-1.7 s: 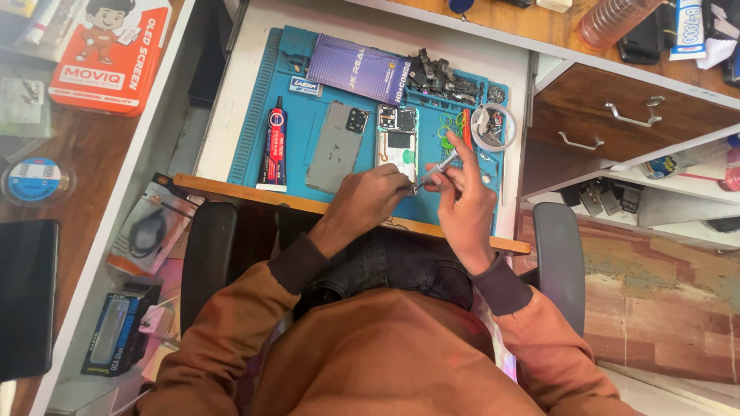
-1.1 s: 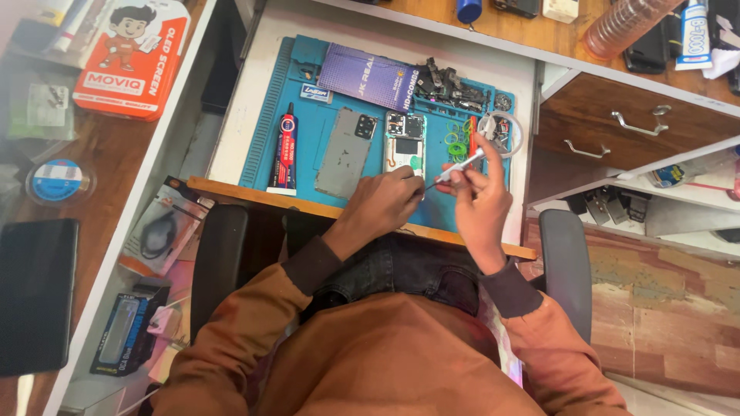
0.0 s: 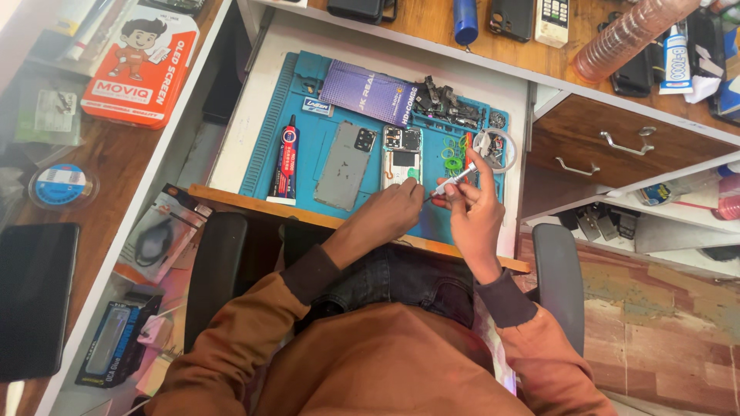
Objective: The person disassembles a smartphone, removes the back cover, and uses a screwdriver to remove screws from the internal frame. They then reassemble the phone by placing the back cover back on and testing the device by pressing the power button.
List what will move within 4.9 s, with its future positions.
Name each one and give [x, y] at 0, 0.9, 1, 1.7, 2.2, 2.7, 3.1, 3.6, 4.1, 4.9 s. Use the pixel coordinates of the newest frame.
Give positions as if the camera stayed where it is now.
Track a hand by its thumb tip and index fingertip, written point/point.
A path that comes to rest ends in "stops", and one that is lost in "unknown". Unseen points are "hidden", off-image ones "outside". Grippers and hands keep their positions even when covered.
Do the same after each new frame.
silver precision screwdriver: [453, 181] [430, 188] [429, 189] [414, 193] [420, 196] [419, 197] [428, 191] [435, 188] [439, 187] [442, 186]
left hand: [416, 204]/[412, 200] [347, 156]/[345, 143] [347, 158]/[345, 144] [376, 177]/[376, 166] [404, 217]/[404, 200] [402, 213]/[403, 196] [404, 207]/[403, 200] [404, 216]/[404, 202] [408, 211]/[407, 204] [407, 204]/[401, 196]
right hand: [450, 185]/[470, 150] [430, 192]/[442, 156] [430, 192]/[443, 156] [422, 201]/[413, 178] [446, 204]/[422, 175] [449, 202]/[426, 171] [431, 195]/[446, 162] [434, 192]/[452, 155] [437, 192]/[455, 156] [439, 190]/[462, 153]

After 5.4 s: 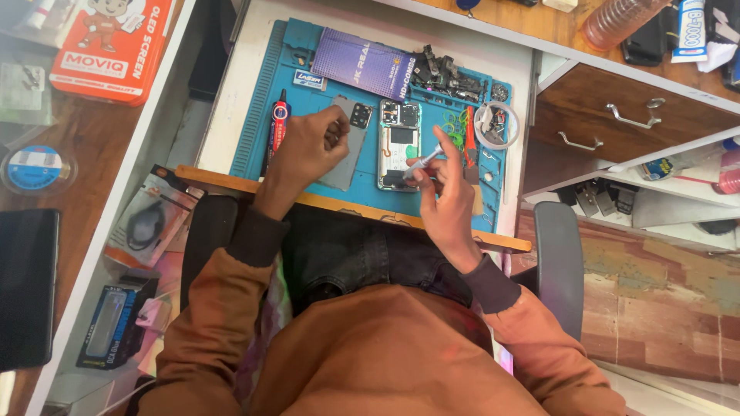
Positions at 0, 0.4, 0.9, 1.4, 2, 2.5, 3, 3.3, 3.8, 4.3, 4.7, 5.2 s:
silver precision screwdriver: [423, 162] [414, 165] [408, 169] [403, 173] [410, 177] hidden hidden hidden [408, 170] [421, 164] [423, 158] [404, 161]
left hand: [345, 138]/[344, 130] [339, 142]/[338, 134] [344, 145]/[341, 135] [378, 185]/[380, 167] [388, 191]/[386, 175] [386, 189]/[386, 178] [386, 188]/[387, 181] [387, 188]/[387, 180] [392, 186]/[392, 180] [386, 181]/[389, 177] [390, 183]/[388, 174] [349, 151]/[342, 143]
right hand: [419, 169]/[439, 130] [419, 173]/[425, 132] [396, 177]/[407, 147] [400, 180]/[399, 158] [418, 180]/[406, 152] [431, 178]/[406, 153] [428, 180]/[409, 153] [427, 180]/[408, 151] [411, 180]/[409, 145] [419, 170]/[436, 132] [421, 165]/[449, 125] [403, 169]/[414, 127]

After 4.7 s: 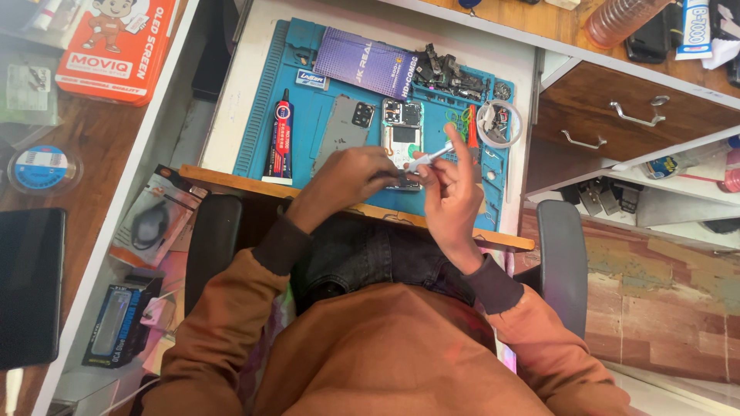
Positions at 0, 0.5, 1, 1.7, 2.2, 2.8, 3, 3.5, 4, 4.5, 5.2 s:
silver precision screwdriver: [425, 158] [407, 161] hidden hidden [389, 168] [391, 166] [390, 166] [390, 165] [409, 155] [408, 154] [401, 156]
left hand: [393, 183]/[391, 174] [351, 151]/[344, 143] [351, 152]/[342, 143] [373, 182]/[373, 167] [371, 182]/[374, 172] [374, 184]/[376, 172] [373, 184]/[376, 173] [375, 185]/[376, 177] [372, 178]/[370, 168] [376, 180]/[375, 170] [346, 148]/[341, 142]
right hand: [424, 165]/[452, 125] [406, 170]/[417, 127] [391, 178]/[373, 151] [412, 170]/[393, 141] [406, 172]/[386, 147] [405, 171]/[391, 143] [414, 176]/[389, 145] [393, 173]/[392, 140] [406, 163]/[420, 124] [405, 161]/[423, 121] [395, 163]/[407, 124]

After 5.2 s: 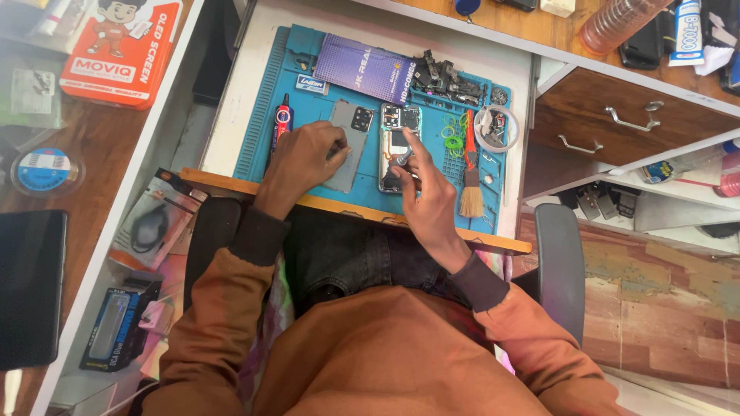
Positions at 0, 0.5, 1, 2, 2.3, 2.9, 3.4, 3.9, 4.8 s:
silver precision screwdriver: [402, 159] [390, 164] [394, 160] [388, 168] [389, 166] [389, 168] [387, 170] [389, 167] [444, 151]
left hand: [348, 152]/[342, 146] [357, 160]/[348, 150] [379, 190]/[378, 170] [374, 186]/[374, 177] [376, 186]/[374, 179] stops
right hand: [397, 167]/[408, 128] [393, 169]/[383, 143] [427, 161]/[402, 125] [404, 171]/[389, 142] [401, 170]/[393, 136] [404, 176]/[392, 142] [416, 175]/[388, 146] [390, 175]/[391, 139] [442, 152]/[467, 118]

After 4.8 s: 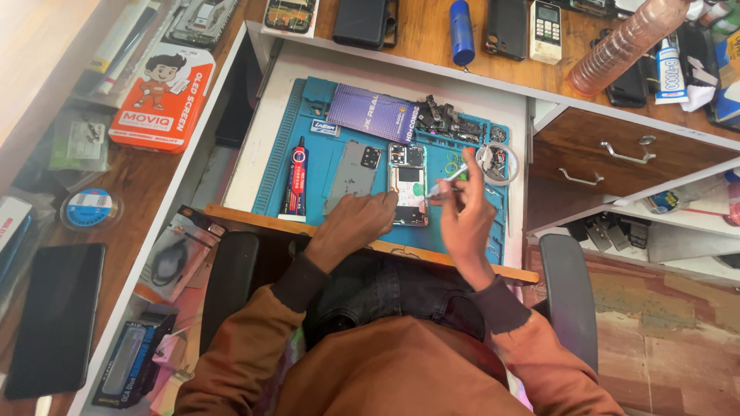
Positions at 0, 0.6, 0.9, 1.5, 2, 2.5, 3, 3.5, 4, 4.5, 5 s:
silver precision screwdriver: [445, 181] [438, 197] stops
smartphone with exposed internals: [407, 184] [408, 183] [406, 190] [416, 191] [379, 183] [343, 163] [349, 162] [334, 154] [341, 173] stops
small SIM tray: hidden hidden hidden hidden hidden [501, 168] [490, 169] [505, 130] [376, 190] [383, 196] [384, 197]
left hand: [388, 213]/[381, 209] [350, 178]/[349, 171] [343, 174]/[345, 172] [353, 164]/[348, 168] [368, 168]/[381, 168] [327, 136]/[344, 158] [339, 143]/[351, 156] [330, 146]/[346, 151] [336, 160]/[346, 165] [341, 164]/[353, 165] [346, 165]/[352, 167]
right hand: [444, 183]/[465, 151] [415, 178]/[431, 140] [410, 205]/[428, 150] [426, 180]/[436, 149] [412, 193]/[415, 178] [502, 170]/[506, 164] [497, 172]/[498, 170] [499, 140]/[505, 129] [384, 199]/[387, 186] [387, 203]/[391, 194] [388, 205]/[392, 199]

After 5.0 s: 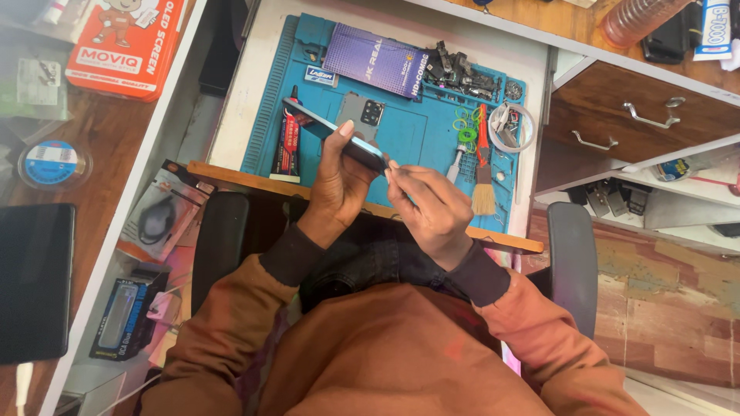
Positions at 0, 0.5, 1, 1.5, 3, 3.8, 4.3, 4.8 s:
smartphone with exposed internals: [335, 135] [334, 137] [333, 138] [347, 137] [310, 124] [319, 132] [318, 138] [324, 138]
small SIM tray: [388, 165] [391, 166] [388, 164] [390, 168] [366, 170] [378, 171] hidden hidden
left hand: [346, 125]/[353, 127] [345, 127]/[352, 133] [347, 126]/[345, 115] [355, 130]/[357, 134] [334, 120]/[273, 93] [344, 132]/[281, 108] [336, 133]/[279, 113] [348, 138]/[282, 115]
right hand: [392, 174]/[397, 169] [393, 173]/[400, 164] [393, 173]/[397, 161] [396, 175]/[393, 160] [377, 164]/[369, 162] [383, 165]/[375, 166] [383, 169]/[371, 173] [389, 166]/[371, 164]

